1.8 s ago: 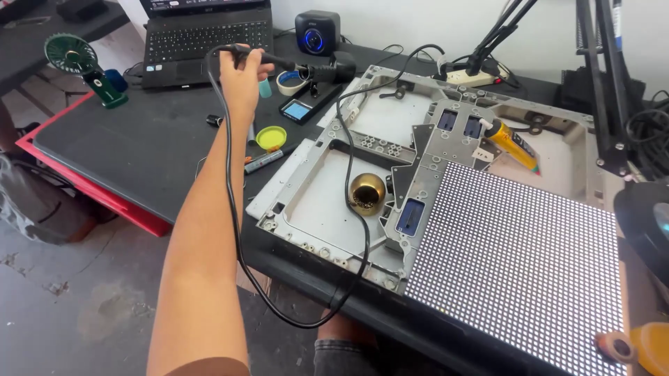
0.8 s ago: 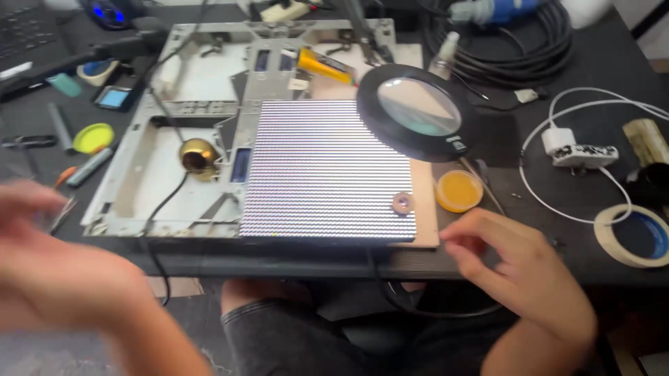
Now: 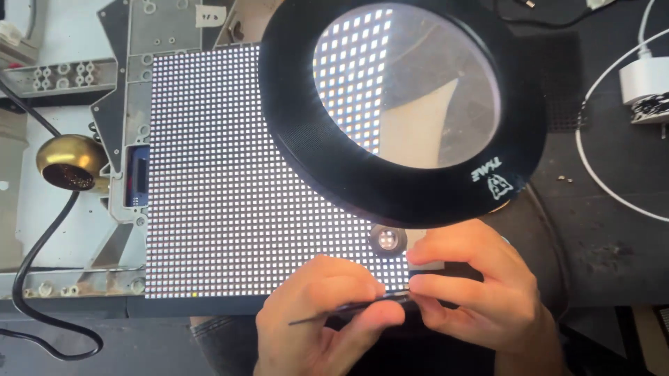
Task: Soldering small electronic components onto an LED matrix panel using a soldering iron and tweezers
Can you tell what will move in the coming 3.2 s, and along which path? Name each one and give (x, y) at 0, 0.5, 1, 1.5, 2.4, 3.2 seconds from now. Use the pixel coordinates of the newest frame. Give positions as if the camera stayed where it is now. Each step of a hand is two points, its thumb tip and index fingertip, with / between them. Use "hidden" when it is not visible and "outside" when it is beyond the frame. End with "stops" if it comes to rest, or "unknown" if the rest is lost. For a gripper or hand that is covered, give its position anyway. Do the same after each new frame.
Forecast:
black tweezers: (343, 310) (349, 300) (350, 309) (351, 315) (355, 313) (314, 323)
left hand: (400, 319)/(381, 297) (400, 293)/(380, 288) (392, 291)/(375, 292) (392, 289)/(375, 302) (397, 290)/(378, 298) (373, 316)/(358, 299)
right hand: (417, 292)/(417, 281) (420, 306)/(410, 279) (418, 307)/(408, 279) (416, 302)/(407, 278) (408, 291)/(412, 277) (417, 290)/(426, 279)

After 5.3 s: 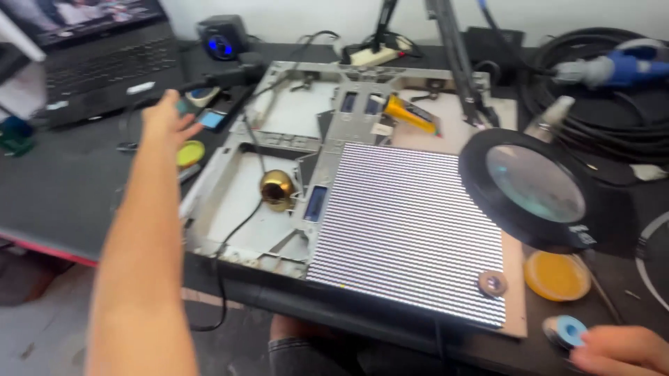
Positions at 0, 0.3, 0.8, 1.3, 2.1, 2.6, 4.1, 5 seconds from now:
black soldering iron: (188, 86) (186, 92) (303, 203) outside outside outside (623, 370) (591, 349)
black tweezers: hidden hidden hidden hidden hidden hidden (493, 287) (486, 260)
blue solder wire spool: (566, 332) (566, 332) (566, 332) (566, 332) (566, 332) (566, 332) (500, 298) (498, 275)
left hand: (174, 89)/(170, 97) (163, 89)/(164, 96) (228, 269)/(254, 272) outside unknown
right hand: outside/(571, 349) outside/(555, 358) outside outside outside outside outside (633, 373)/(630, 360)

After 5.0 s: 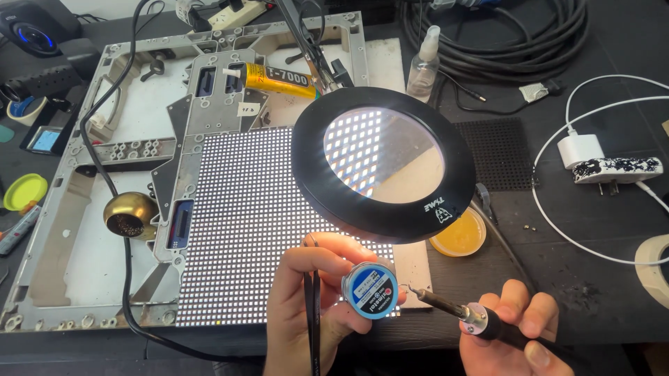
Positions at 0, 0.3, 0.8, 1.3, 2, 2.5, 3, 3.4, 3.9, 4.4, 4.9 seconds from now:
black soldering iron: (493, 327) (494, 328) (493, 330) (481, 322) outside outside (486, 307) (480, 317) (483, 320) outside outside
black tweezers: (313, 313) (312, 314) (258, 325) outside (37, 256) (18, 208) outside outside (270, 346) hidden hidden
blue solder wire spool: (370, 290) (370, 289) (311, 271) (183, 281) (96, 174) (79, 186) (87, 346) (322, 304) (342, 299) outside (106, 169)
left hand: (362, 322)/(345, 274) (361, 322)/(344, 275) (302, 306)/(283, 266) (148, 349)/(118, 312) (64, 189)/(71, 175) (40, 201)/(41, 186) outside (314, 364)/(283, 315) (351, 345)/(310, 300) outside (67, 185)/(67, 175)
right hand: (532, 350)/(530, 333) (531, 350)/(529, 334) (532, 355)/(532, 342) (528, 323)/(474, 327) outside outside (514, 302)/(484, 308) (518, 338)/(520, 316) (523, 342)/(521, 320) outside outside

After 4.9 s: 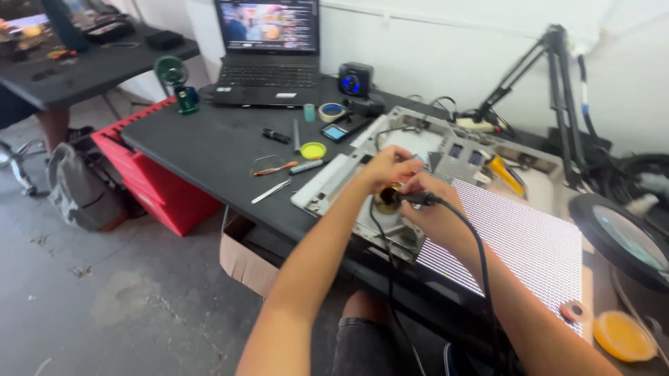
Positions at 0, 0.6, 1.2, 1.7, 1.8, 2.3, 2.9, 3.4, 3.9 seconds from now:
black soldering iron: (414, 197) (393, 194) (627, 359) (651, 367) (648, 370) (640, 373) (642, 373) (643, 374) (640, 364)
black tweezers: hidden hidden hidden (582, 274) (579, 270) (584, 261) (581, 262) (583, 263) (559, 256)
blue solder wire spool: (416, 163) (411, 155) (492, 190) (614, 268) (609, 266) (614, 267) (612, 269) (613, 269) (583, 250)
left hand: (419, 160)/(409, 156) (414, 157)/(404, 154) (513, 204)/(487, 190) (627, 283)/(594, 263) (623, 281)/(591, 261) (630, 280)/(593, 260) (628, 280)/(589, 263) (628, 280)/(591, 263) (596, 269)/(570, 248)
right hand: (406, 202)/(403, 194) (387, 205)/(386, 194) outside outside outside outside outside outside outside

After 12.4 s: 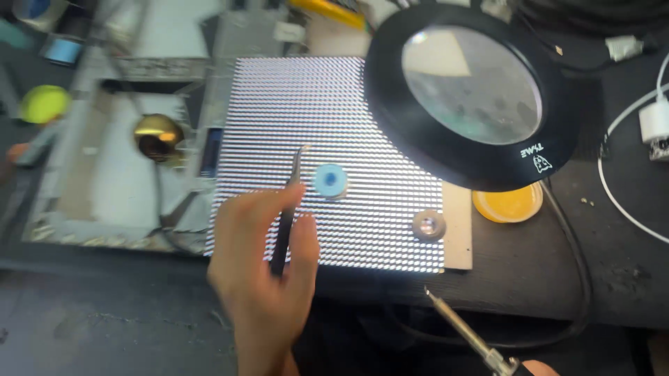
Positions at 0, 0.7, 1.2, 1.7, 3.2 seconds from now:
black soldering iron: hidden outside hidden hidden (366, 284)
black tweezers: (287, 214) (276, 183) stops
blue solder wire spool: (330, 182) (330, 182) (330, 182) (325, 202) (486, 319)
left hand: (298, 219)/(299, 205) outside unknown

